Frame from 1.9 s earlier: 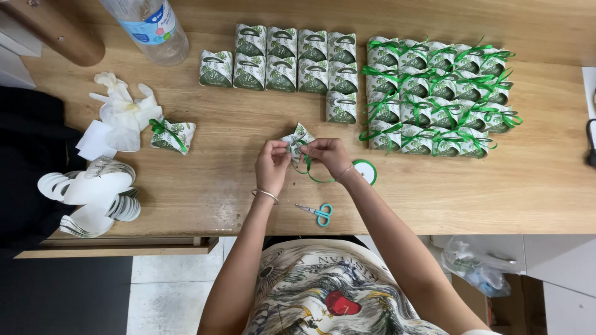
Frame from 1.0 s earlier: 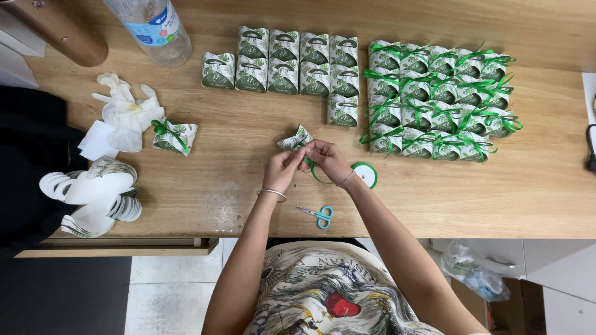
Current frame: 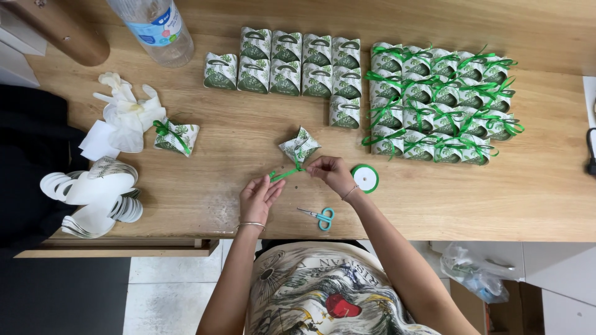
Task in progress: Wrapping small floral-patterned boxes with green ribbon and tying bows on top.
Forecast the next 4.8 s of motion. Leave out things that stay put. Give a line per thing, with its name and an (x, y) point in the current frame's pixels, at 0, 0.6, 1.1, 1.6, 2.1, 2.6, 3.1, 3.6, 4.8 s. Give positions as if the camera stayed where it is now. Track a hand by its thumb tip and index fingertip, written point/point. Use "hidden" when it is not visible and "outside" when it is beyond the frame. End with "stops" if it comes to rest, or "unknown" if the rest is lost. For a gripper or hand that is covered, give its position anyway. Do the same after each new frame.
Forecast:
length of green ribbon: (297, 167) (281, 158) (295, 156) (298, 158) (298, 155) (300, 151) (300, 148) (304, 154) (311, 141)
left hand: (266, 177)/(270, 178) (253, 183)/(244, 176) (286, 151)/(293, 136) (294, 173)/(289, 172) (291, 160)/(286, 160) (296, 158)/(292, 156) (295, 153)/(290, 151) (297, 153)/(292, 153) (282, 150)/(279, 151)
right hand: (309, 170)/(309, 169) (316, 154)/(316, 156) (302, 157)/(297, 153) (307, 157)/(307, 152) (305, 156)/(309, 152) (311, 151)/(306, 146) (304, 153)/(313, 138) (309, 182)/(313, 179) (347, 133)/(343, 135)

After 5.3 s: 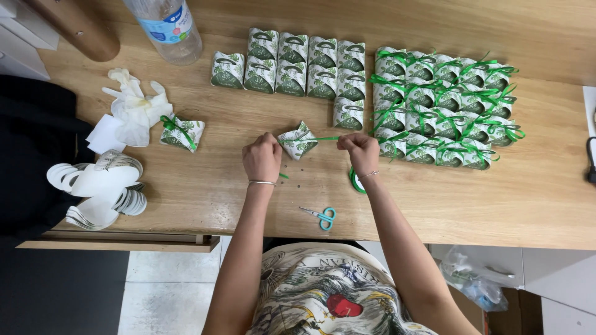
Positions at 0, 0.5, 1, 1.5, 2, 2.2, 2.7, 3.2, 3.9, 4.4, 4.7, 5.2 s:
small green and white floral box: (298, 140) (299, 144) (297, 145) (308, 135) (303, 138) (300, 142) (297, 156) (295, 165) (297, 161) (300, 159) (304, 159) (311, 162)
length of green ribbon: (307, 140) (294, 150) (290, 153) (304, 145) (294, 151) (293, 155) (289, 177) (296, 174) (294, 171) (295, 172) (298, 176) (307, 177)
left hand: (276, 143)/(273, 145) (280, 194)/(280, 187) (259, 176)/(256, 172) (301, 149)/(301, 141) (296, 152)/(295, 147) (296, 156)/(297, 153) (292, 165)/(294, 170) (291, 170)/(286, 169) (291, 161)/(288, 161) (288, 158)/(286, 158) (296, 165)/(291, 162) (310, 171)/(306, 177)
right hand: (342, 137)/(340, 142) (310, 163)/(315, 157) (319, 150)/(319, 147) (306, 148)/(305, 150) (304, 148)/(301, 151) (303, 152)/(302, 157) (295, 163)/(296, 169) (300, 174)/(299, 177) (299, 169)/(299, 169) (309, 162)/(307, 167) (307, 173)/(307, 172) (308, 199)/(313, 198)

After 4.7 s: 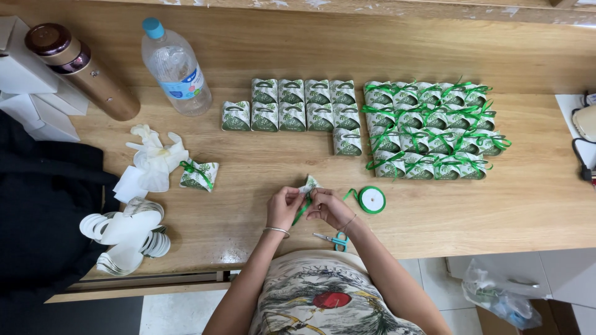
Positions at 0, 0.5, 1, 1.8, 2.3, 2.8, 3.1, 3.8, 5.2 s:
small green and white floral box: (309, 188) (316, 190) (314, 194) (302, 180) (304, 177) (303, 179) (303, 178) (305, 174) (300, 173)
length of green ribbon: (305, 204) (314, 204) (317, 202) (292, 180) (306, 174) (304, 180) (302, 190) (310, 197) (303, 197)
left hand: (303, 194)/(298, 192) (316, 198)/(313, 205) (279, 191)/(287, 196) (258, 217)/(236, 196) (292, 190)/(287, 184) (294, 193)/(293, 190) (303, 198)/(298, 197) (313, 207)/(309, 201) (298, 187)/(299, 186)
right hand: (314, 200)/(313, 199) (317, 224)/(322, 223) (328, 207)/(332, 200) (296, 185)/(308, 159) (315, 184)/(325, 173) (321, 185)/(322, 184) (311, 194)/(311, 193) (312, 193)/(309, 194) (305, 191)/(306, 188)

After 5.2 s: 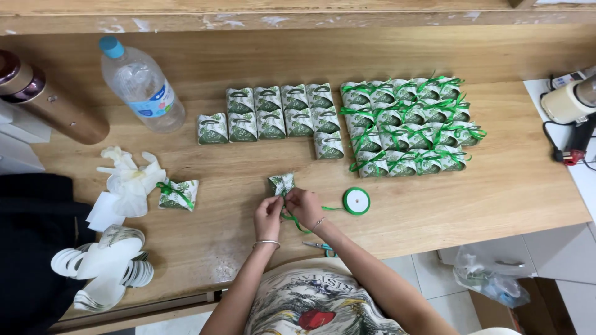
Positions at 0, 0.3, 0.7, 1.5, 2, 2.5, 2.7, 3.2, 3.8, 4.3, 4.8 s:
length of green ribbon: (287, 209) (288, 214) (288, 210) (285, 207) (286, 208) (283, 201) (284, 200) (280, 194) stops
left hand: (281, 199)/(282, 198) (286, 206)/(285, 205) (282, 205)/(282, 203) (278, 203)/(282, 207) (274, 198)/(282, 209) (272, 197)/(277, 198) (262, 197)/(268, 196) (260, 200)/(261, 197) (247, 204)/(252, 202) (239, 203)/(243, 201) (238, 211)/(242, 209)
right hand: (288, 203)/(289, 200) (285, 200)/(288, 199) (287, 201)/(289, 194) (287, 208)/(291, 196) (289, 210)/(292, 198) (285, 212)/(290, 195) (285, 214)/(292, 194) (287, 205)/(289, 203) (299, 197)/(305, 196) (301, 209)/(303, 209) (319, 193)/(317, 193)

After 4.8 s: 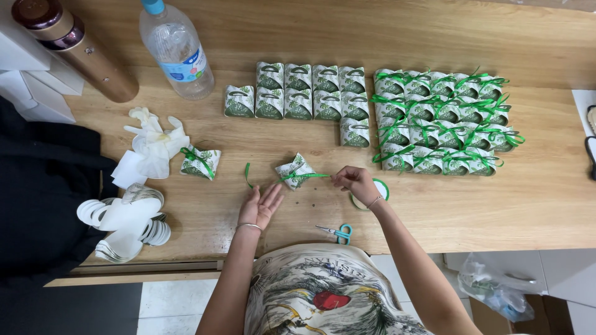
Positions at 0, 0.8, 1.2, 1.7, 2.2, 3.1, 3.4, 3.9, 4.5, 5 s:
left hand: (254, 188)/(258, 186) (241, 180)/(244, 178) (249, 188)/(255, 186) (287, 180)/(281, 179) (284, 181)/(280, 181) (280, 203)/(278, 199) (275, 206)/(278, 207) (280, 189)/(282, 190) (287, 180)/(287, 171) (289, 179)/(288, 173)
right hand: (338, 180)/(335, 180) (338, 174)/(337, 176) (334, 174)/(343, 166) (296, 182)/(300, 169) (298, 178)/(305, 176) (315, 190)/(317, 183) (317, 192)/(314, 195) (323, 186)/(319, 186) (308, 173)/(302, 171) (303, 175)/(298, 167)

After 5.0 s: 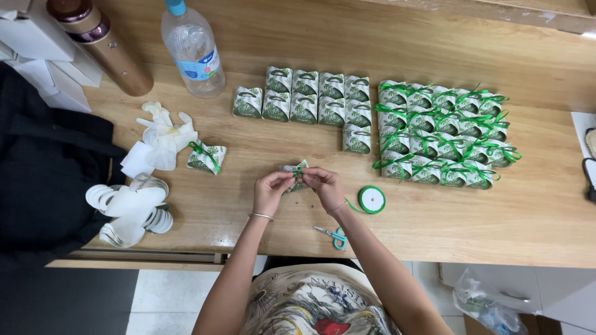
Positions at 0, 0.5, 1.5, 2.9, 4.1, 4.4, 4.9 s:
length of green ribbon: (297, 174) (294, 179) (293, 177) (296, 180) (294, 179) (293, 183) (296, 187)
right hand: (307, 178)/(303, 169) (300, 178)/(299, 169) (299, 181)/(296, 176) (298, 180)/(296, 177) (299, 185)/(297, 181) (298, 184)/(297, 181) (299, 190)/(293, 180)

